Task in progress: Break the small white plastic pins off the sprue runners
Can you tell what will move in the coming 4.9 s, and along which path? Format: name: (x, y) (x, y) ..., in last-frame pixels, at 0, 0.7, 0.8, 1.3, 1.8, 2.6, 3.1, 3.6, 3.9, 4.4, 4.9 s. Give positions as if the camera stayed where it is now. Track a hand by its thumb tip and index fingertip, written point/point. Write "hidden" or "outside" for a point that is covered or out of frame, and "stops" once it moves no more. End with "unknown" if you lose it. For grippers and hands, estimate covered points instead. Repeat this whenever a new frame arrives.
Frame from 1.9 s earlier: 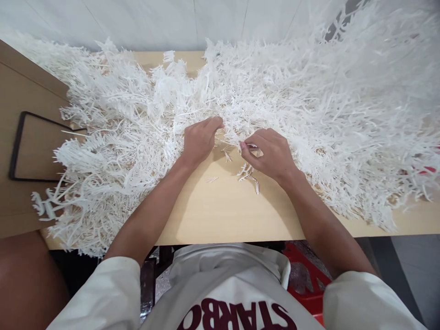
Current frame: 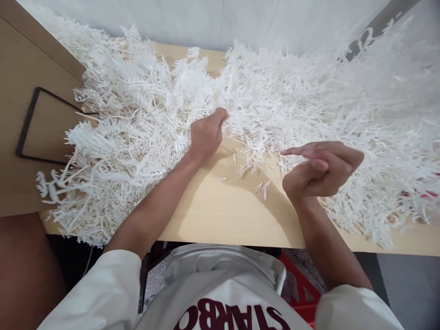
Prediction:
white plastic sprue runner with pins: (228, 131) (246, 152) (245, 151) (240, 141) (241, 142) (242, 145) (239, 139) (239, 145) (244, 150) stops
left hand: (221, 114)/(225, 120) (243, 139)/(237, 139) (241, 134)/(235, 135) (233, 125)/(233, 129) (234, 124)/(231, 130) (237, 129)/(231, 134) (231, 122)/(232, 127) (235, 128)/(231, 132) (239, 139)/(234, 139) (243, 139)/(234, 141) (236, 128)/(231, 132)
right hand: (308, 159)/(299, 149) (254, 144)/(254, 148) (252, 146)/(257, 151) (249, 156)/(263, 169) (247, 170)/(266, 181) (251, 145)/(262, 156) (248, 159)/(262, 172) (258, 140)/(261, 125) (252, 143)/(255, 119) (260, 138)/(258, 136) (253, 147)/(255, 148)

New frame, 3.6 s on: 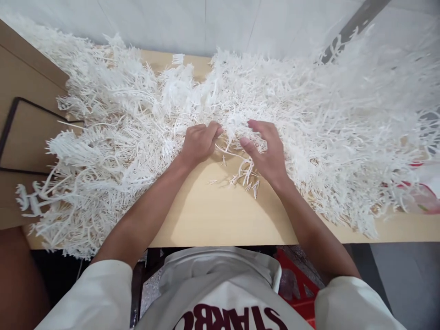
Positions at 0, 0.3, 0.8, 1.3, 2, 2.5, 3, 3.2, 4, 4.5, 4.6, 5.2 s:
white plastic sprue runner with pins: (226, 147) (231, 152) (233, 148) (230, 150) (225, 139) (228, 145) (229, 146) (226, 143) (227, 146) (230, 150) (231, 149) (210, 125)
left hand: (221, 131)/(218, 135) (225, 141)/(221, 141) (230, 141)/(222, 143) (222, 131)/(218, 135) (217, 127)/(217, 131) (222, 126)/(218, 130) (225, 132)/(220, 136) (220, 128)/(220, 134) (223, 129)/(218, 134) (226, 140)/(222, 142) (228, 141)/(221, 143) (213, 122)/(213, 126)
right hand: (242, 141)/(245, 127) (236, 145)/(239, 121) (244, 140)/(243, 138) (238, 148)/(241, 150) (232, 163)/(245, 175) (255, 140)/(253, 126) (233, 149)/(247, 161) (232, 157)/(249, 167) (247, 143)/(247, 129) (232, 150)/(230, 142) (235, 146)/(233, 148) (220, 200)/(232, 207)

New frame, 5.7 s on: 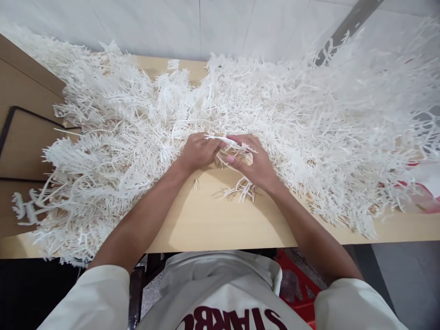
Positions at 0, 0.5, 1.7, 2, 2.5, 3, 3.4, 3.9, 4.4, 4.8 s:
white plastic sprue runner with pins: (225, 148) (216, 147) (239, 124) (267, 118) (322, 68) outside hidden hidden hidden hidden
clump of white plastic pins: hidden hidden hidden hidden hidden hidden (240, 118) (239, 103) (262, 96) (297, 80)
left hand: (223, 145)/(219, 145) (217, 136)/(214, 143) (221, 124)/(215, 115) (207, 115)/(207, 115) (203, 78)/(196, 98) (192, 119)/(196, 99) (197, 93)/(198, 96) (232, 96)/(228, 105) (222, 126)/(215, 120) (211, 119)/(214, 116)
right hand: (229, 156)/(230, 139) (228, 166)/(239, 178) (270, 118)/(266, 121) (301, 130)/(285, 110) (342, 55)/(330, 62) outside (237, 122)/(229, 112) (231, 113)/(227, 98) (253, 94)/(253, 86) (284, 76)/(291, 72)

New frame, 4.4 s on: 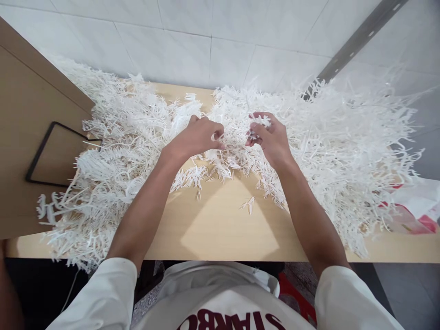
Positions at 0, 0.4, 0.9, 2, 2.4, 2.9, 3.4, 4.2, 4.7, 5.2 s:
white plastic sprue runner with pins: hidden hidden hidden hidden hidden (198, 138) (221, 153) (232, 172) (232, 172) (219, 168)
clump of white plastic pins: (258, 125) (287, 114) hidden hidden hidden hidden hidden hidden hidden hidden
tangled bunch of white plastic sprigs: hidden hidden (208, 126) (232, 133) (244, 127) (284, 113) hidden hidden hidden hidden
left hand: (225, 146)/(219, 141) (216, 140)/(218, 137) (213, 127)/(214, 128) (224, 144)/(224, 121) (210, 117)/(209, 115) (197, 116)/(197, 106) (261, 145)/(258, 122) (234, 174)/(233, 170) (231, 173)/(228, 173) (217, 156)/(216, 157)
right hand: (251, 124)/(252, 116) (276, 112)/(282, 107) (268, 122)/(280, 110) (249, 124)/(254, 135) (252, 126)/(263, 136) (286, 108)/(287, 102) (243, 138)/(239, 133) (239, 175)/(242, 164) (236, 176)/(234, 165) (237, 182)/(233, 178)

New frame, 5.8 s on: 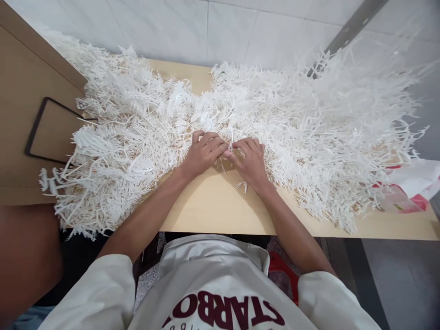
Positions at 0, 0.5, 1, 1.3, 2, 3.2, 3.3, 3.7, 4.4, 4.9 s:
white plastic sprue runner with pins: (228, 152) (230, 152) (227, 152) (226, 154) (227, 155) (221, 157) (223, 155) (227, 156) (212, 146) (227, 157)
left hand: (222, 149)/(227, 147) (223, 152)/(230, 151) (223, 147)/(226, 150) (223, 146)/(224, 150) (223, 150)/(229, 149) (217, 143)/(220, 142) (219, 145)/(222, 146) (223, 153)/(226, 153) (215, 140)/(214, 140) (224, 153)/(229, 150)
right hand: (227, 152)/(231, 149) (234, 150)/(232, 156) (230, 158)/(230, 164) (230, 161)/(231, 166) (227, 154)/(231, 155) (226, 168)/(236, 177) (246, 150)/(251, 157) (229, 152)/(230, 160) (225, 174)/(228, 180) (233, 154)/(236, 163)

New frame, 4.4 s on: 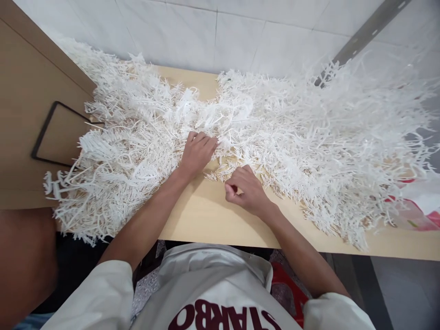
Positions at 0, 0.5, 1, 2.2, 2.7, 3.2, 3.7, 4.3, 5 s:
white plastic sprue runner with pins: (217, 152) (232, 164) (233, 168) (230, 166) (232, 166) (227, 157) (234, 164) (232, 166) (219, 149)
left hand: (220, 147)/(219, 147) (229, 161)/(234, 158) (229, 161)/(233, 161) (229, 159)/(231, 161) (227, 156)/(230, 159) (220, 147)/(226, 151) (229, 158)/(230, 159) (227, 158)/(232, 160) (216, 143)/(222, 147)
right hand: (230, 182)/(233, 189) (238, 163)/(241, 171) (236, 167)/(242, 176) (234, 172)/(241, 181) (236, 170)/(244, 181) (231, 182)/(241, 195) (242, 160)/(246, 151) (236, 171)/(245, 181) (224, 206)/(237, 210)

